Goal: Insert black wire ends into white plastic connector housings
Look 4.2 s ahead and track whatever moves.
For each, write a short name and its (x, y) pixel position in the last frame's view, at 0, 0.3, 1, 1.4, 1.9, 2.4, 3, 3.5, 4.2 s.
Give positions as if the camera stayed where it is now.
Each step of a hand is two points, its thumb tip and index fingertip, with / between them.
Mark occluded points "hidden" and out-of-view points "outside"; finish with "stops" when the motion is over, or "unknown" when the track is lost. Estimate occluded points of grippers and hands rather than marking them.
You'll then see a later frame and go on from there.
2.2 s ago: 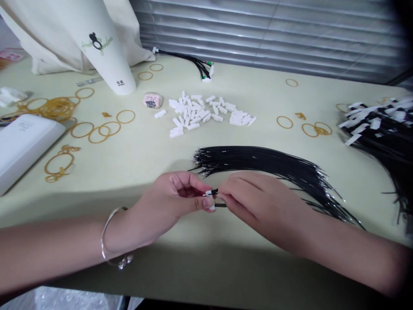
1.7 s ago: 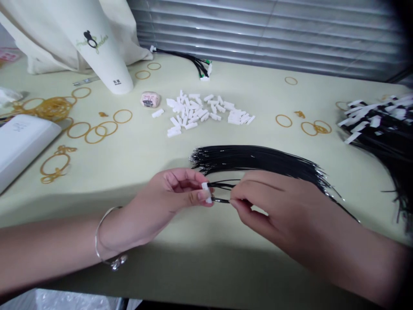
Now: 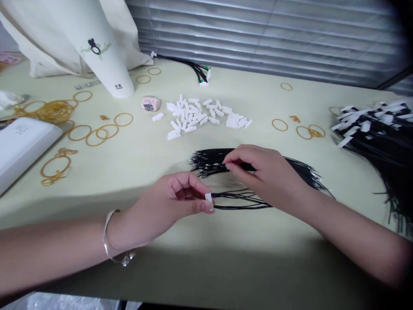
white plastic connector housing: (209, 201) (206, 192) (205, 192) (205, 191) (205, 192) (204, 190) (202, 189) (203, 193) (215, 195)
thin black wire: (227, 164) (230, 198) (226, 197) (224, 193) (221, 198) (218, 195) (216, 196) (213, 202) hidden
left hand: (214, 206)/(207, 196) (210, 194)/(205, 186) (211, 195)/(205, 187) (211, 193)/(205, 187) (210, 193)/(205, 187) (208, 191)/(205, 185) (205, 190)/(206, 181) (206, 193)/(205, 183) (221, 205)/(217, 188)
right hand: (231, 164)/(225, 167) (240, 195)/(246, 208) (238, 197)/(242, 208) (236, 191)/(239, 207) (230, 196)/(233, 210) (226, 194)/(234, 210) (228, 193)/(228, 203) (225, 200)/(221, 210) (251, 210)/(233, 180)

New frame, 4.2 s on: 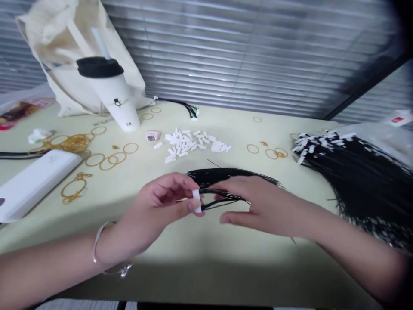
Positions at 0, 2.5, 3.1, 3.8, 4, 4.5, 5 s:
white plastic connector housing: hidden (227, 150) (218, 193) (204, 204) (200, 195) (202, 198) (202, 199)
thin black wire: hidden (217, 163) (217, 163) (227, 164) (231, 175) (233, 194) (233, 195)
right hand: (222, 210)/(211, 191) (228, 152)/(227, 150) (221, 194)/(225, 194) (224, 165)/(225, 167) (231, 179)/(222, 173) (224, 195)/(218, 198) (225, 195)/(222, 202)

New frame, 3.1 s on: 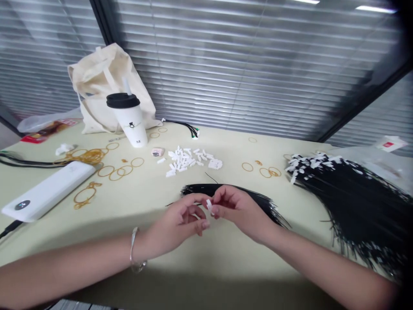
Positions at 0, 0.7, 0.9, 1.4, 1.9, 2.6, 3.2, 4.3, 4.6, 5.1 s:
white plastic connector housing: (209, 205) (197, 216) (195, 207) (196, 210) (196, 211) (201, 233) (201, 253) (198, 216) (198, 216) (198, 223)
thin black wire: (213, 179) (222, 180) (222, 190) (223, 207) (223, 209) (229, 227) (234, 238) hidden hidden hidden
thin black wire: hidden hidden hidden hidden hidden hidden (229, 196) (206, 215) (205, 215) (201, 222)
left hand: (209, 220)/(209, 204) (202, 218)/(207, 220) (198, 210)/(201, 207) (200, 212)/(201, 211) (201, 216)/(200, 214) (201, 232)/(203, 230) (196, 249)/(206, 255) (202, 222)/(200, 219) (202, 222)/(200, 219) (201, 228)/(198, 229)
right hand: (211, 206)/(216, 207) (219, 181)/(220, 183) (223, 194)/(215, 188) (216, 208)/(210, 211) (217, 208)/(214, 215) (219, 206)/(218, 207) (226, 196)/(226, 195) (212, 211)/(210, 220) (211, 212)/(210, 220) (206, 219)/(206, 229)

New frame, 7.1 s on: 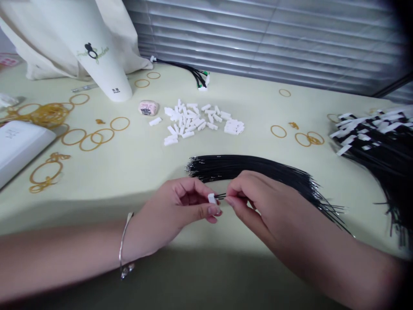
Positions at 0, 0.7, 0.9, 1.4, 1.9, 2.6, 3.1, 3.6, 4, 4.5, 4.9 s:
white plastic connector housing: (212, 199) (223, 251) (223, 253) (224, 251) (224, 248) (210, 192) (210, 195) (210, 197) (209, 193) (209, 193) (211, 198)
thin black wire: (224, 198) (250, 251) (249, 252) (250, 250) (251, 248) hidden hidden hidden hidden hidden hidden
thin black wire: hidden (209, 182) (207, 183) (218, 181) (223, 180) (234, 201) (231, 204) (227, 203) hidden hidden hidden
thin black wire: hidden hidden hidden hidden hidden hidden hidden hidden (236, 198) (228, 201) (222, 210)
left hand: (221, 210)/(216, 203) (219, 251)/(226, 257) (220, 249)/(227, 255) (219, 251)/(227, 255) (223, 252)/(226, 253) (217, 195)/(215, 191) (216, 198)/(212, 194) (218, 202)/(210, 197) (216, 195)/(210, 192) (217, 197)/(210, 194) (219, 205)/(212, 199)
right hand: (232, 200)/(235, 212) (215, 182)/(212, 184) (212, 184)/(210, 188) (224, 178)/(223, 184) (229, 174)/(229, 180) (245, 201)/(251, 214) (246, 206)/(253, 219) (236, 200)/(239, 214) (252, 195)/(233, 200) (237, 201)/(236, 205) (236, 205)/(237, 212)

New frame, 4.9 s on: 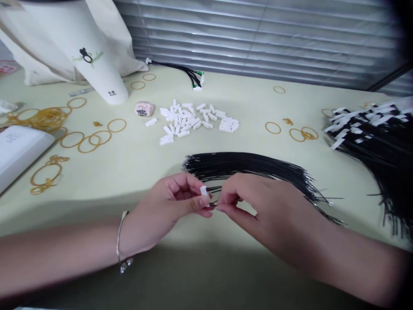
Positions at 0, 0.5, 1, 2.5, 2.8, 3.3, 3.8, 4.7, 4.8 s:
white plastic connector housing: (205, 194) (216, 232) (208, 198) (211, 220) (217, 248) (212, 211) (209, 206) stops
thin black wire: hidden (222, 197) (236, 191) (224, 219) hidden hidden hidden hidden hidden
thin black wire: hidden hidden hidden (218, 181) (218, 181) (223, 180) (231, 198) (230, 203) (230, 204)
left hand: (212, 200)/(206, 195) (215, 232)/(216, 234) (215, 204)/(207, 197) (218, 234)/(220, 221) (214, 249)/(223, 246) (219, 221)/(216, 212) (216, 212)/(214, 204) (218, 215)/(209, 208) (217, 216)/(210, 207)
right hand: (229, 199)/(230, 206) (231, 193)/(229, 200) (245, 189)/(249, 200) (224, 225)/(233, 239) (218, 191)/(218, 191) (228, 180)/(229, 186) (245, 196)/(253, 210) (244, 206)/(256, 221) (244, 207)/(258, 221)

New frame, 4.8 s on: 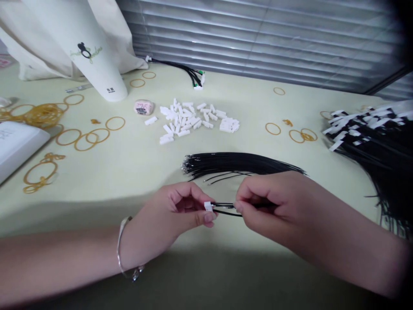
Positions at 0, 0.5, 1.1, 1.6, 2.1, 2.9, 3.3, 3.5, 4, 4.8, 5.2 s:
white plastic connector housing: (208, 208) (208, 210) (209, 210) (209, 211) (209, 211) (208, 201) (208, 201) (208, 203) (215, 234) (209, 201) (209, 201)
thin black wire: (230, 205) (226, 208) (221, 205) (216, 207) (214, 207) hidden hidden hidden hidden hidden hidden
thin black wire: hidden hidden hidden hidden hidden (234, 187) (223, 192) (220, 196) hidden hidden hidden
thin black wire: hidden hidden hidden hidden hidden hidden hidden hidden (217, 189) (226, 207) (223, 208)
left hand: (218, 217)/(210, 207) (218, 218)/(212, 211) (218, 218)/(212, 212) (218, 220)/(212, 215) (218, 219)/(213, 216) (215, 205)/(212, 199) (215, 206)/(212, 199) (215, 208)/(213, 202) (219, 240)/(218, 237) (216, 205)/(214, 198) (214, 204)/(215, 198)
right hand: (244, 208)/(259, 222) (237, 207)/(253, 223) (229, 205)/(239, 221) (225, 207)/(232, 223) (222, 207)/(226, 222) (254, 188)/(243, 194) (233, 193)/(223, 196) (232, 193)/(229, 200) (226, 201)/(226, 200) (235, 202)/(243, 217) (232, 203)/(237, 221)

